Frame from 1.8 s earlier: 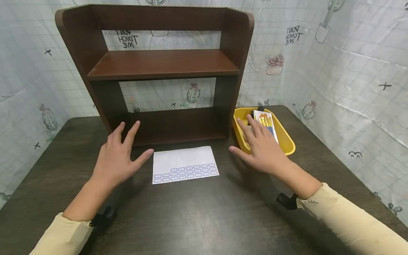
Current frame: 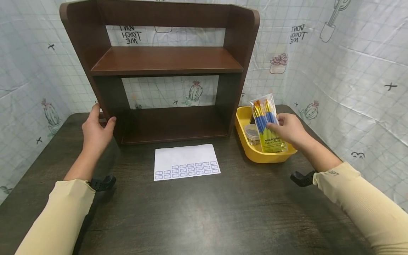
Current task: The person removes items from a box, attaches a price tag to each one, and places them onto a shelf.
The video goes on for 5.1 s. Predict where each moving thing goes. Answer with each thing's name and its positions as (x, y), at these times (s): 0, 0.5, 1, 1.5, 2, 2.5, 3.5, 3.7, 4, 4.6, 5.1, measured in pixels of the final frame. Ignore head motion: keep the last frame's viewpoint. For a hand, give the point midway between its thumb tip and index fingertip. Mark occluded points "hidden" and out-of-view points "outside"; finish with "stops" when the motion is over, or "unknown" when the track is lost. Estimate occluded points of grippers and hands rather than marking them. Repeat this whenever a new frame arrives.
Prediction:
pack of paintbrushes: (268, 125) (253, 122) (225, 148) (217, 154) (210, 159) (201, 165) (202, 171) stops
white sheet of price labels: (186, 162) (186, 162) (186, 162) (186, 162) (180, 150) (170, 112) (194, 124) (194, 124) (193, 126) stops
small blue-bordered price sticker: (175, 167) (175, 167) (175, 167) (175, 167) (170, 156) (165, 125) (187, 139) stops
small blue-bordered price sticker: (183, 166) (183, 166) (183, 166) (183, 166) (178, 154) (171, 119) (194, 134) (196, 133) hidden hidden hidden
left hand: (119, 109) (119, 111) (152, 143) (179, 154) (171, 147) (162, 121) (186, 131) (189, 130) (189, 130) (191, 132) (187, 128)
right hand: (275, 126) (259, 121) (233, 147) (225, 152) (217, 158) (208, 163) (204, 137) (202, 136) (200, 137) (202, 138) (203, 141)

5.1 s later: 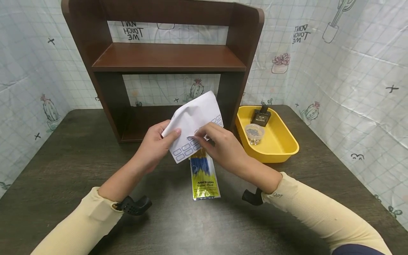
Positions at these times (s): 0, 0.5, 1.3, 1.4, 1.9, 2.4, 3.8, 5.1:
pack of paintbrushes: (204, 170) (204, 170) (204, 170) (204, 170) (204, 170) (202, 171) (202, 171) (192, 137)
white sheet of price labels: (194, 127) (163, 144) (155, 165) stops
small blue-bordered price sticker: (191, 138) (207, 135) (214, 142) (213, 143) (204, 161) (202, 162) (199, 163) (191, 129)
small blue-bordered price sticker: hidden (163, 149) (154, 171) stops
left hand: (188, 127) (160, 137) (157, 150) (171, 151) (197, 164) (198, 167) (197, 166) (187, 134)
right hand: (204, 140) (220, 138) (224, 143) (223, 145) (215, 162) (213, 163) (211, 161) (209, 162)

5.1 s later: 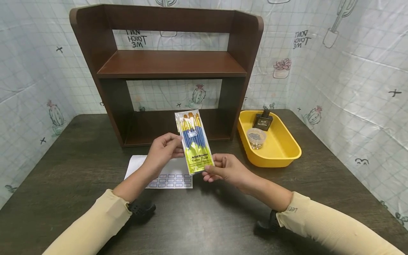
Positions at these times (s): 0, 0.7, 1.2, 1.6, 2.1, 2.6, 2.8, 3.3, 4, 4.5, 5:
pack of paintbrushes: (194, 142) (193, 128) (196, 75) (186, 48) (184, 57) (183, 60) stops
small clear round container of pins: (256, 138) (256, 138) (256, 138) (256, 138) (256, 138) (256, 138) (256, 138) (256, 138) (256, 138) (255, 138) (256, 128)
small blue-bordered price sticker: (193, 134) (192, 120) (194, 67) (184, 39) (182, 51) (182, 56) stops
left hand: (188, 139) (117, 109) (123, 113) stops
right hand: (211, 166) (211, 156) (212, 111) (200, 71) (194, 64) (197, 67) (201, 65) (224, 108) (263, 132) (259, 136) (262, 126)

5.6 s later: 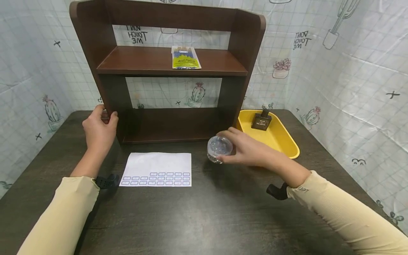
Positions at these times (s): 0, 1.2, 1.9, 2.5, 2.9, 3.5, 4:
white sheet of price labels: (157, 169) (157, 169) (157, 169) (158, 170) (155, 164) (174, 138) (186, 137)
small clear round container of pins: (219, 149) (205, 167) stops
small blue-bordered price sticker: (154, 174) (154, 174) (153, 173) (155, 175) (152, 169) (172, 147) (187, 145)
left hand: (121, 111) (136, 141) (159, 158) (159, 159) (156, 152) (166, 133) (184, 141)
right hand: (225, 148) (209, 166) (209, 165) (209, 165) (209, 166) (210, 148) (215, 136)

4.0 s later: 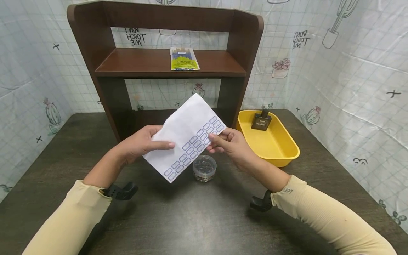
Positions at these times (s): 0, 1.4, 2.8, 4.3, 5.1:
white sheet of price labels: (185, 138) (178, 139) (175, 150) (152, 177) (148, 172)
small blue-bordered price sticker: (186, 147) (188, 146) (188, 150) (206, 148) (203, 155)
left hand: (183, 143) (186, 147) (184, 138) (153, 163) (212, 166)
right hand: (215, 137) (198, 145) (200, 151) (217, 150) (215, 157)

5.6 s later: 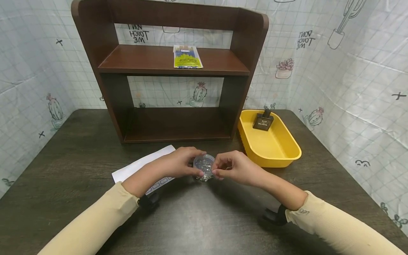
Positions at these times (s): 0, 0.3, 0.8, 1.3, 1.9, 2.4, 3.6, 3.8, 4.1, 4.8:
small clear round container of pins: (205, 167) (205, 168) (205, 168) (205, 168) (204, 168) (205, 168) (201, 168) (201, 168) (201, 168) (177, 134)
small blue-bordered price sticker: (208, 172) (207, 181) (206, 180) (206, 180) (205, 179) (203, 180) (199, 180) (199, 180) (199, 180) (175, 144)
left hand: (212, 164) (212, 164) (212, 164) (213, 167) (212, 167) (212, 167) (156, 110) (119, 93) (118, 98) (119, 102)
right hand: (220, 174) (220, 182) (219, 182) (219, 182) (220, 180) (213, 167) (211, 167) (211, 167) (211, 167) (187, 134)

